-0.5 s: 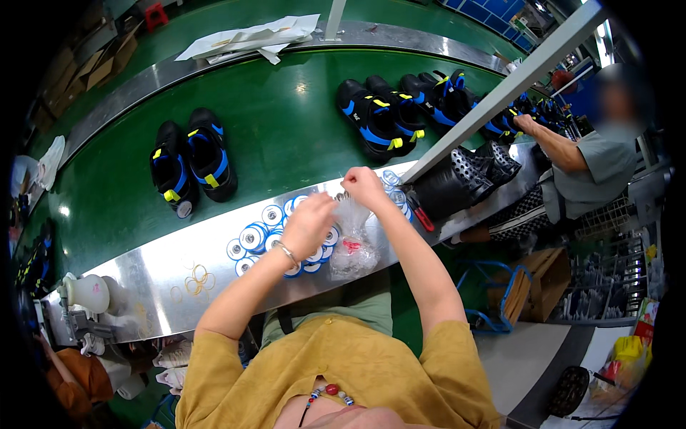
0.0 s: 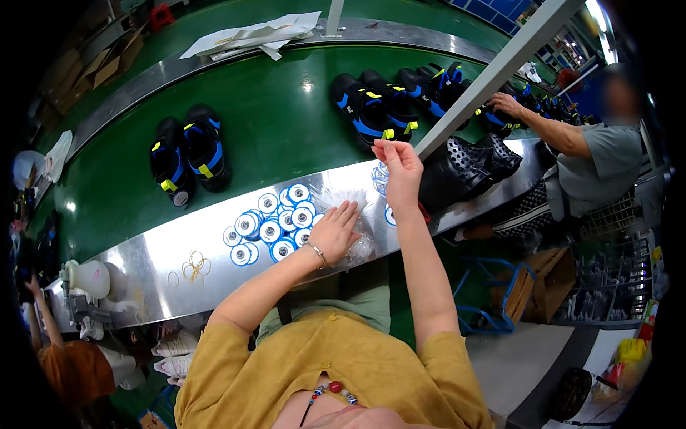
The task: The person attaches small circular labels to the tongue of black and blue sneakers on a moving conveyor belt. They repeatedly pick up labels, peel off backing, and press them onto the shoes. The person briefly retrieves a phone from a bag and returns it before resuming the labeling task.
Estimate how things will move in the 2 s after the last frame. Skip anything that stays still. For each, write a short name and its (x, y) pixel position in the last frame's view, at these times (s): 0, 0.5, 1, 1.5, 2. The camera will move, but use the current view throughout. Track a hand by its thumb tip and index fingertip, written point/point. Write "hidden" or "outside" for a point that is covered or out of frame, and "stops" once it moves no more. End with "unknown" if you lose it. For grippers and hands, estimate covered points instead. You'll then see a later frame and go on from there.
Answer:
thin tag fastener string: (374, 152) (360, 195) (327, 206) hidden hidden
left hand: (358, 236)/(357, 211) (305, 216)/(298, 205) (309, 209)/(304, 203) (312, 199)/(308, 199) (319, 198)/(317, 196)
right hand: (386, 146)/(381, 146) (363, 191)/(363, 193) (332, 205)/(333, 207) (322, 197)/(325, 199) (327, 195)/(330, 196)

